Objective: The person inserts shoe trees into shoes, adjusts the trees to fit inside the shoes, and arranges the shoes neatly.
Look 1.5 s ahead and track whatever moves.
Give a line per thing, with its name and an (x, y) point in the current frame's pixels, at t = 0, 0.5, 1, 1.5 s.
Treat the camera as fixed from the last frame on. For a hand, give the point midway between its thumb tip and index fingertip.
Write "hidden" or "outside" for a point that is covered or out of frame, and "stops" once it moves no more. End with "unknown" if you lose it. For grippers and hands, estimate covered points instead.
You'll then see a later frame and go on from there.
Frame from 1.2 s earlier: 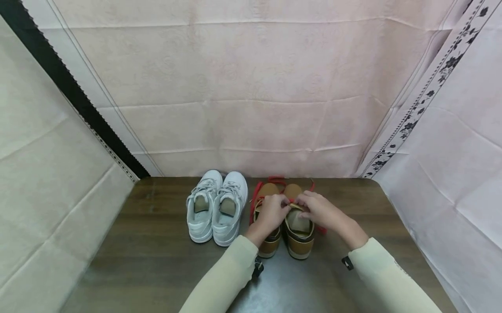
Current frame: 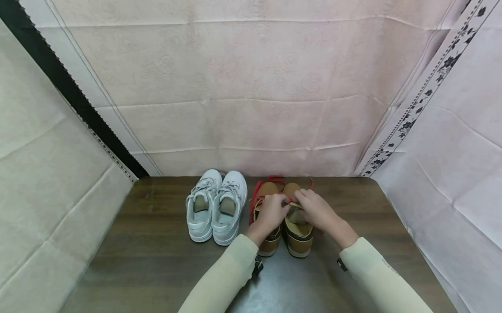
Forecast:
brown shoe with red laces (right foot): (297, 223) (298, 221) (297, 220) (290, 212)
left hand: (289, 204) (284, 200) (255, 218) (254, 212)
right hand: (296, 208) (307, 208) (307, 229) (299, 218)

